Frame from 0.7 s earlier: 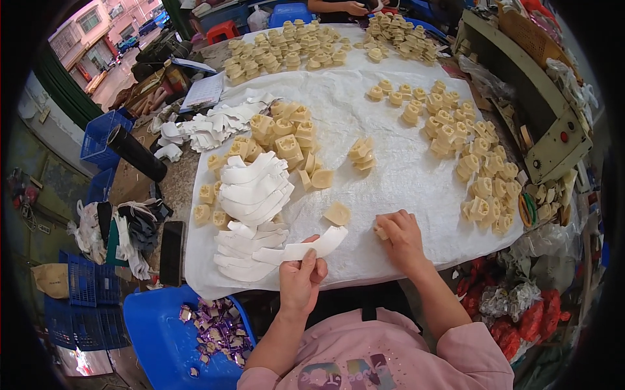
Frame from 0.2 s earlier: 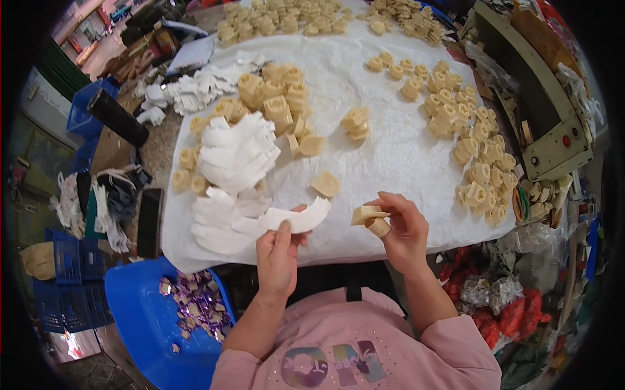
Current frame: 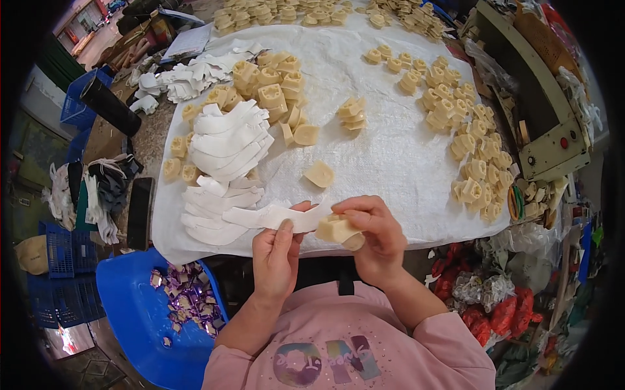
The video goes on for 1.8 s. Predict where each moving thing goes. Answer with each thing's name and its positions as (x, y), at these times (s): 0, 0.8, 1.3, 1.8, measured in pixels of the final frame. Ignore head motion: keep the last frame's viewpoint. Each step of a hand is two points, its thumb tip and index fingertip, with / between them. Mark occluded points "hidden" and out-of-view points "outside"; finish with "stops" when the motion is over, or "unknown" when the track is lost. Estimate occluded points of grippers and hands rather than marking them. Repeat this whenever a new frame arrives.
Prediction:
curved white strip: (295, 219) (294, 233) (296, 230) (315, 232)
beige plastic heel block: (339, 231) (323, 240) (315, 230) (322, 230)
left hand: (283, 223)/(303, 207) (297, 237)/(317, 221) (291, 235)/(298, 221) (311, 241)/(315, 224)
right hand: (340, 233)/(347, 215) (333, 237)/(329, 228) (335, 242)/(326, 237) (338, 241)/(330, 239)

